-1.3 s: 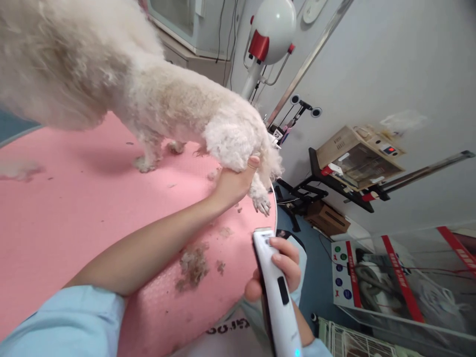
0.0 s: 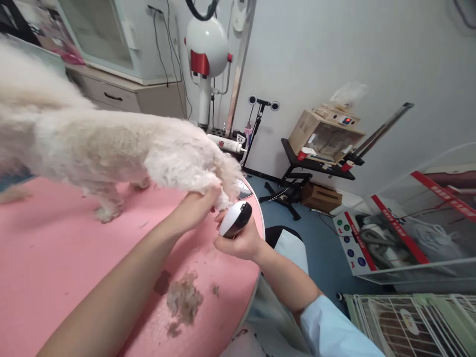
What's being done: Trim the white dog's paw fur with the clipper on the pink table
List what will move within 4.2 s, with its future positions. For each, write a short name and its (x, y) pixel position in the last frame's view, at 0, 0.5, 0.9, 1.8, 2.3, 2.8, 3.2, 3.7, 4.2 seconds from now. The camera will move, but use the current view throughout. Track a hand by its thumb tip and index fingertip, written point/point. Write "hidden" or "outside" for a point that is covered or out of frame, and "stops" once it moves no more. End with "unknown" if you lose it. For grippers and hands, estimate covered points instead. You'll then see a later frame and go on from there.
white and black pet clipper: (235, 219) (273, 226) (283, 252) (270, 264) (263, 271) (259, 260) (262, 257) (291, 246) (289, 231)
fluffy white dog: (93, 144) (98, 144) (93, 143) (95, 146) (84, 148) (78, 149) (81, 147) (82, 147) (90, 144)
left hand: (224, 186)/(223, 198) (237, 194)/(235, 202) (240, 196)/(237, 202) (241, 196)/(238, 201) (244, 195)/(241, 199) (243, 196)/(239, 203) (243, 196)/(236, 207) (241, 196)/(238, 205) (244, 200)/(243, 208)
right hand: (215, 238)/(220, 230) (267, 226)/(257, 218) (256, 246)/(270, 229) unknown

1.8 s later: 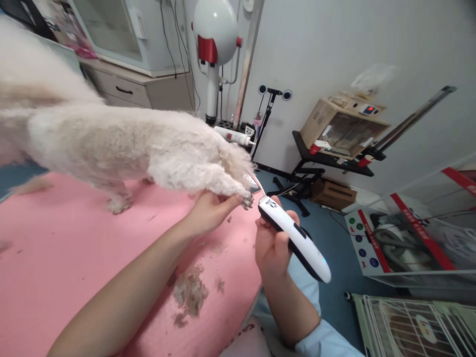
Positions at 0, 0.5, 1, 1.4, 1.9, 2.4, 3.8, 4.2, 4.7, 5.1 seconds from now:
white and black pet clipper: (276, 266) (268, 272) (264, 260) (267, 258) (300, 250) (298, 232) (288, 242) (286, 238) (291, 238) (285, 221)
fluffy white dog: (93, 139) (81, 141) (74, 142) (78, 140) (81, 140) (87, 136) (91, 138) (88, 138) (88, 138) (84, 137)
left hand: (246, 193)/(244, 198) (250, 192)/(246, 196) (249, 193)/(245, 200) (249, 193)/(241, 204) (246, 193)/(243, 202) (250, 197)/(248, 206) (246, 194)/(243, 205) (243, 195)/(246, 201) (237, 197)/(241, 203) (242, 198)/(240, 207)

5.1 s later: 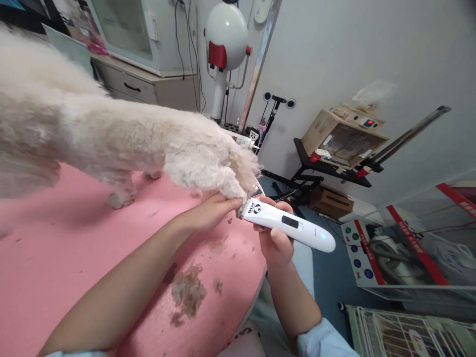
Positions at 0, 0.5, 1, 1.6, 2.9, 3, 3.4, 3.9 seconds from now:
white and black pet clipper: (289, 224) (284, 226) (258, 213) (288, 231) (278, 225) (277, 224) (273, 221) (278, 244)
left hand: (247, 199)/(244, 208) (237, 201)/(242, 204) (241, 207)/(242, 200) (219, 182)/(220, 183) (216, 179)/(214, 178) (217, 180)/(214, 178) (215, 178)/(215, 176) (234, 212)/(230, 207)
right hand: (273, 230)/(276, 208) (264, 238)/(271, 211) (260, 213)/(244, 206) (274, 230)/(271, 211) (256, 231)/(261, 211) (256, 231)/(260, 210) (261, 222)/(258, 207) (271, 242)/(266, 234)

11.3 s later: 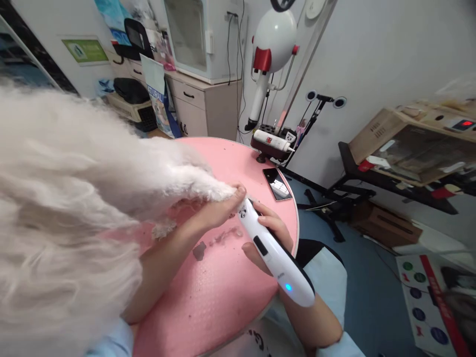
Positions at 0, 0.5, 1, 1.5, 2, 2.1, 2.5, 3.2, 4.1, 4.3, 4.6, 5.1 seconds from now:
white and black pet clipper: (272, 252) (284, 250) (279, 254) (293, 239) (303, 245) (309, 242) (299, 229) (280, 259) (279, 267) (282, 281) (277, 284) (272, 308)
fluffy white dog: (93, 188) (93, 183) (94, 173) (95, 172) (98, 171) (98, 171) (99, 166) (97, 169) (100, 174) (102, 177) (104, 180) (108, 185)
left hand: (246, 186)/(242, 200) (246, 191)/(243, 202) (246, 194)/(243, 203) (246, 197)/(242, 203) (248, 198)/(242, 204) (249, 199)/(242, 204) (251, 204)/(243, 207) (248, 193)/(242, 203) (246, 186)/(240, 199) unknown
right hand: (248, 250)/(263, 224) (258, 247)/(271, 222) (252, 249)/(263, 224) (265, 240)/(274, 212) (273, 249)/(277, 223) (276, 242)/(282, 220) (273, 226)/(280, 209) (255, 257)/(272, 229) (247, 258)/(264, 234) (250, 272)/(269, 243) (240, 271)/(263, 247) (235, 287)/(257, 266)

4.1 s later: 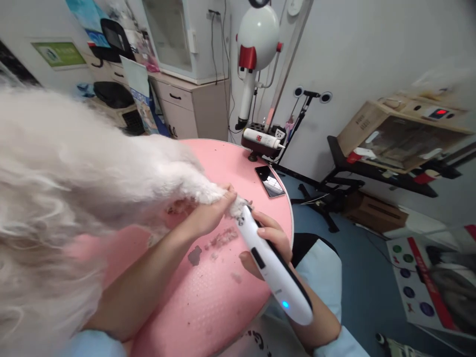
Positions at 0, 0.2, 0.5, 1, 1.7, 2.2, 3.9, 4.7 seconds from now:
white and black pet clipper: (272, 264) (276, 277) (271, 280) (268, 304) (262, 295) (258, 289) (259, 288) (255, 278)
fluffy white dog: (78, 188) (81, 191) (84, 194) (89, 198) (57, 208) (63, 204) (87, 194) (63, 210)
right hand: (242, 258)/(256, 233) (244, 271)/(261, 242) (235, 272)/(255, 246) (232, 288)/(250, 265) unknown

